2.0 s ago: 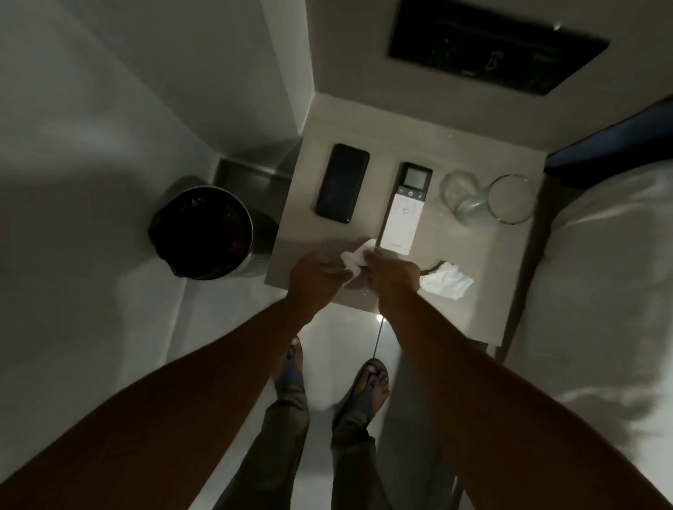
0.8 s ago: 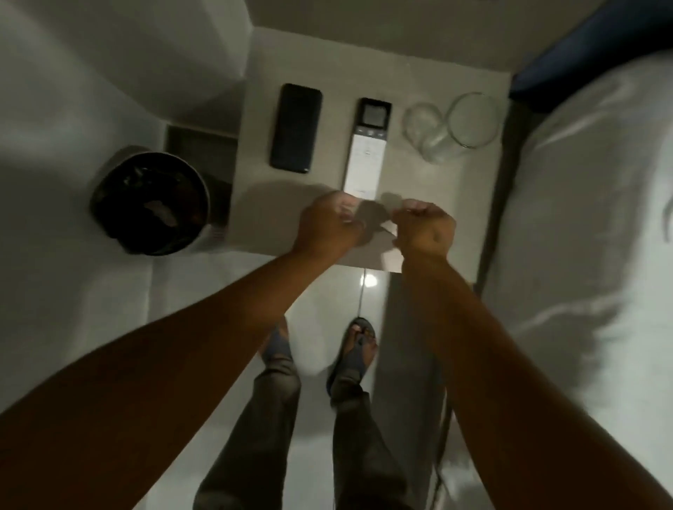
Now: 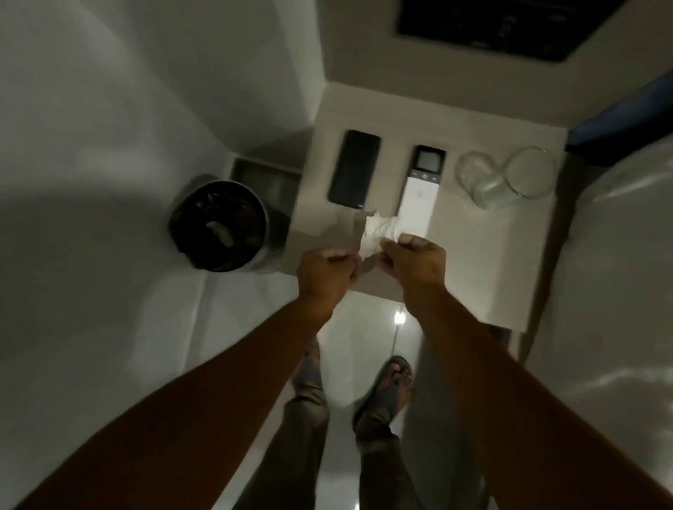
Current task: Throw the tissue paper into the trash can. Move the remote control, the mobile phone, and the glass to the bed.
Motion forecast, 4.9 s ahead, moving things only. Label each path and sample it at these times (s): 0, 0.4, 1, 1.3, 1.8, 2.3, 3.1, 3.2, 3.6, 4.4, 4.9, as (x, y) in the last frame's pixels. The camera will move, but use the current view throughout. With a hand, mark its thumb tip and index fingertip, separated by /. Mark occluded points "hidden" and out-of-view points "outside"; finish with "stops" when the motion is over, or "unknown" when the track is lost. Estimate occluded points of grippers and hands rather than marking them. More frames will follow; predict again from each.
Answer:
crumpled white tissue: (379, 233) (228, 224) (228, 232) stops
white and black remote control: (421, 192) (421, 192) (421, 192) (421, 191) (464, 276) outside hidden hidden hidden outside outside
black mobile phone: (354, 169) (354, 169) (354, 169) (354, 169) (354, 169) (354, 169) (354, 169) (354, 169) (356, 174) outside outside
left hand: (359, 260)/(363, 261) (203, 254)/(201, 250) (365, 220)/(364, 211) (399, 208)/(400, 199) (436, 298)/(438, 278) outside (333, 200)/(322, 194) (326, 186)/(316, 182) (340, 186)/(331, 178) outside outside
right hand: (381, 243)/(387, 241) (219, 232)/(229, 231) (423, 208)/(439, 202) (429, 213)/(434, 211) (479, 311)/(481, 307) outside (405, 188)/(404, 191) (380, 170)/(385, 177) (365, 178)/(375, 183) outside outside

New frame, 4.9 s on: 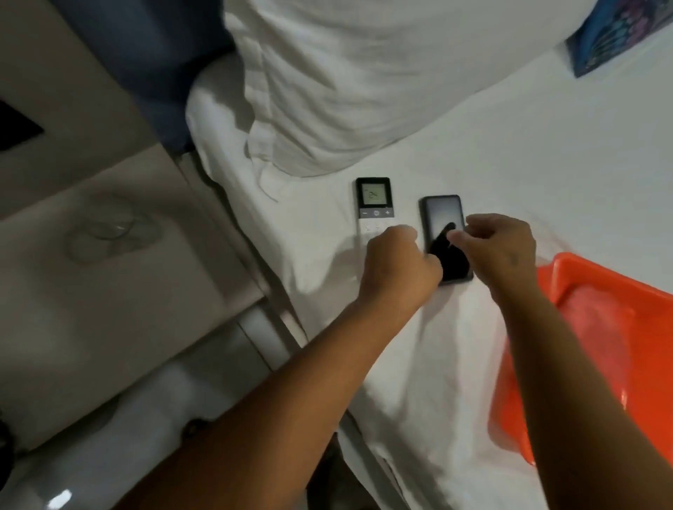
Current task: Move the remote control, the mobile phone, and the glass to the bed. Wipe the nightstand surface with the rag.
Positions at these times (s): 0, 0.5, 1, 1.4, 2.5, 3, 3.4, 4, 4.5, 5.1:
clear drinking glass: (116, 223) (116, 223) (128, 223) (303, 301) (457, 312) stops
coral red rag: (596, 331) (596, 331) (596, 331) (596, 331) (590, 357) (614, 362) (376, 318) (211, 281) (183, 213) (122, 238)
left hand: (410, 263)/(407, 266) (124, 290)/(102, 278) (127, 258)/(109, 217) (312, 333)/(317, 279) (601, 336)/(597, 308) (649, 325)/(630, 322) (327, 285)/(320, 268) (144, 281)/(128, 270) (49, 336)/(24, 310) (46, 336)/(19, 310)
right hand: (446, 232)/(453, 225) (159, 272)/(172, 246) (122, 255)/(143, 211) (309, 341)/(346, 302) (579, 380)/(597, 402) (594, 376)/(594, 370) (345, 375)/(352, 356) (226, 301)/(237, 276) (147, 227)/(151, 197) (85, 258)/(83, 225)

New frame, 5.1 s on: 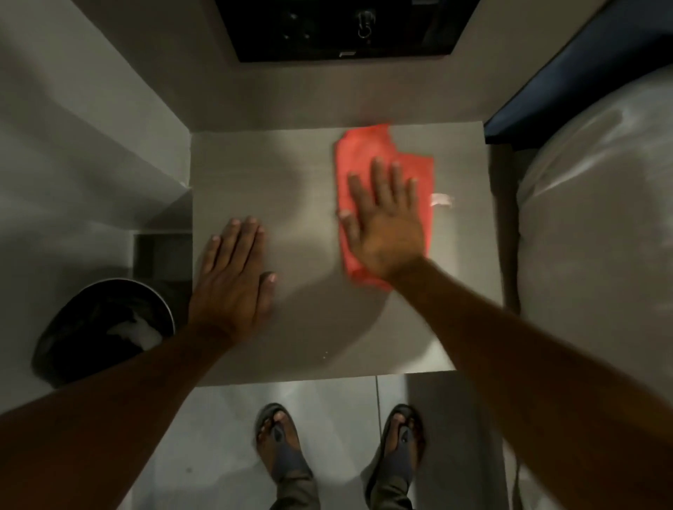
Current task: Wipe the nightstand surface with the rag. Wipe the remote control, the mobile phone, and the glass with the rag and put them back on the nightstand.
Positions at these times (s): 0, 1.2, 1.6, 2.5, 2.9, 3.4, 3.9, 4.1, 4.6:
coral red rag: (383, 205) (353, 284) (357, 270) (286, 296) (344, 305) (360, 303) (395, 324) stops
left hand: (269, 272)/(257, 229) (269, 277)/(259, 234) (387, 267)/(372, 227) (302, 276)/(291, 236) (362, 308)/(355, 265) (385, 297)/(374, 254) (664, 351)/(650, 297) outside outside
right hand: (349, 211)/(361, 173) (413, 213)/(422, 185) (419, 215)/(422, 185) (417, 207)/(423, 181) (418, 208)/(423, 181) (415, 211)/(420, 182) outside outside outside

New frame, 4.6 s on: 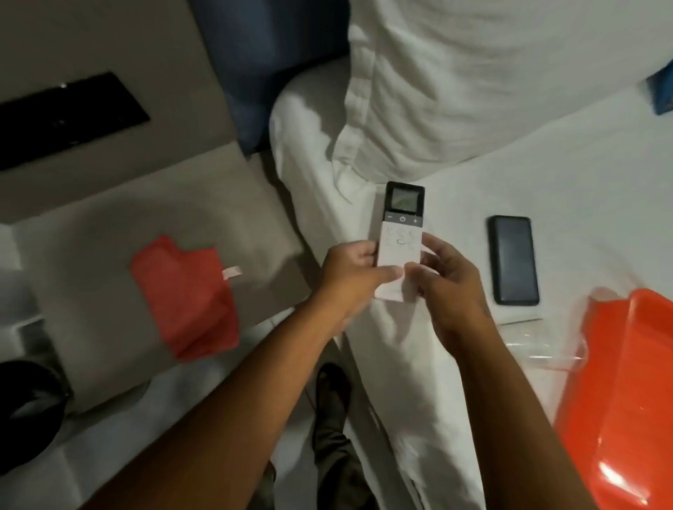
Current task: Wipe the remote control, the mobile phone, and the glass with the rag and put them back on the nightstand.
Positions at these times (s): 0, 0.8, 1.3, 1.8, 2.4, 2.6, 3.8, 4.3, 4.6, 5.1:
white and black remote control: (401, 241) (117, 318) (168, 342) (163, 330) (148, 269) (126, 271) (89, 279) stops
black mobile phone: (513, 260) (513, 260) (513, 260) (513, 260) (513, 260) (513, 260) (513, 260) (513, 260) (509, 257) (289, 234)
coral red rag: (186, 299) (181, 295) (156, 288) (157, 283) (171, 302) (183, 350) (191, 285) stops
left hand: (398, 275)/(393, 250) (126, 344)/(124, 325) (166, 333)/(164, 317) (161, 326)/(161, 310) (161, 318)/(162, 300) (128, 303)/(127, 284) (158, 269)/(142, 244) (476, 270)/(481, 267) (491, 261)/(481, 268) (264, 247)/(268, 238)
right hand: (414, 272)/(415, 239) (157, 311)/(156, 281) (143, 268)/(133, 254) (125, 246)/(124, 239) (156, 260)/(153, 259) (161, 315)/(159, 303) (204, 246)/(212, 211) (510, 276)/(541, 259) (523, 264)/(518, 261) (292, 237)/(285, 239)

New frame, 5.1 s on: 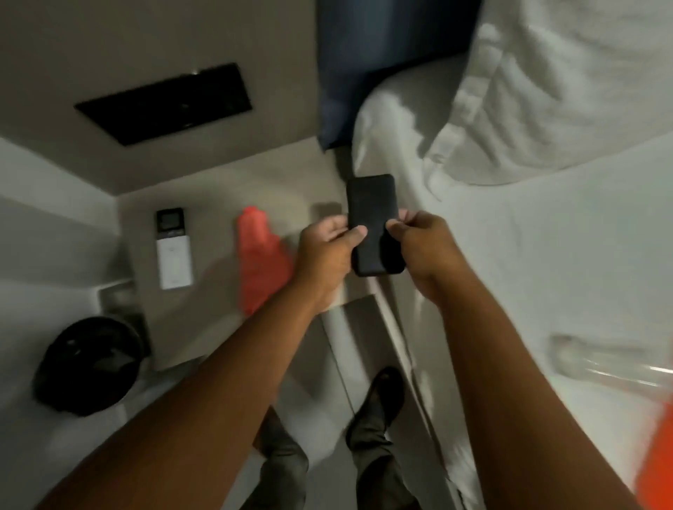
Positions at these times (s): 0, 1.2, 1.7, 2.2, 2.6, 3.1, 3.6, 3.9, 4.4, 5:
black mobile phone: (375, 225) (243, 268) (252, 260) (251, 248) (235, 236) stops
clear drinking glass: (610, 367) (610, 367) (610, 367) (610, 367) (610, 367) (610, 367) (610, 367) (597, 370) (457, 268) (244, 271)
coral red rag: (262, 261) (223, 254) (263, 283) (298, 310) (299, 280) (294, 258) (306, 259) (306, 259) (306, 259) (297, 253)
left hand: (350, 235)/(354, 227) (235, 279)/(236, 269) (242, 275)/(244, 265) (239, 255)/(237, 248) (227, 241)/(220, 241) (228, 241)/(217, 241) (465, 268)/(466, 228) (599, 396)/(608, 331) (428, 300)/(423, 264) (266, 296)/(245, 281)
right hand: (376, 229)/(370, 229) (226, 262)/(230, 243) unknown

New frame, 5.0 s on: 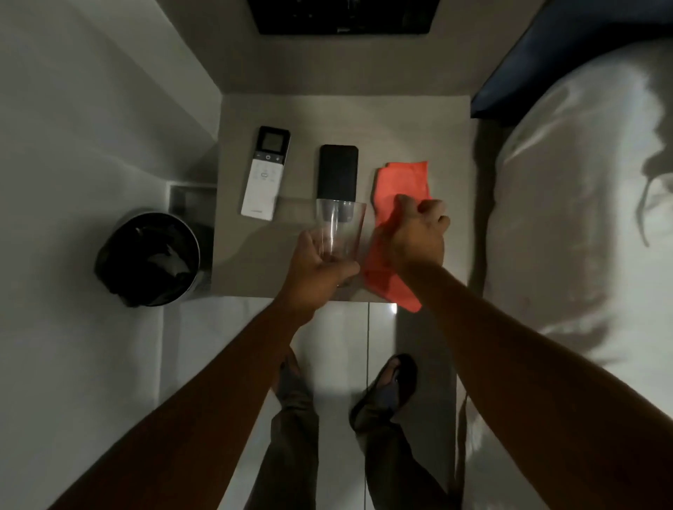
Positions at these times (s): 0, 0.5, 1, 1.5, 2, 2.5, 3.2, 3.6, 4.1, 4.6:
clear drinking glass: (339, 231) (385, 214) (378, 204) (372, 190) (422, 190) (412, 151) (421, 155) (414, 165) stops
coral red rag: (397, 231) (411, 241) (401, 237) (403, 267) (425, 284) (423, 265) (403, 257) (428, 258) outside outside
left hand: (355, 270)/(336, 243) (406, 251)/(390, 226) (396, 187)/(401, 201) (389, 179)/(383, 187) (450, 218)/(418, 183) (434, 182)/(407, 141) (411, 201)/(394, 169) (423, 274)/(424, 259) outside outside
right hand: (389, 223)/(400, 206) (429, 197)/(402, 201) (423, 197)/(405, 183) (425, 221)/(394, 224) (434, 224)/(403, 227) (415, 243)/(426, 226) (402, 235)/(417, 244) (446, 230)/(447, 231) outside outside

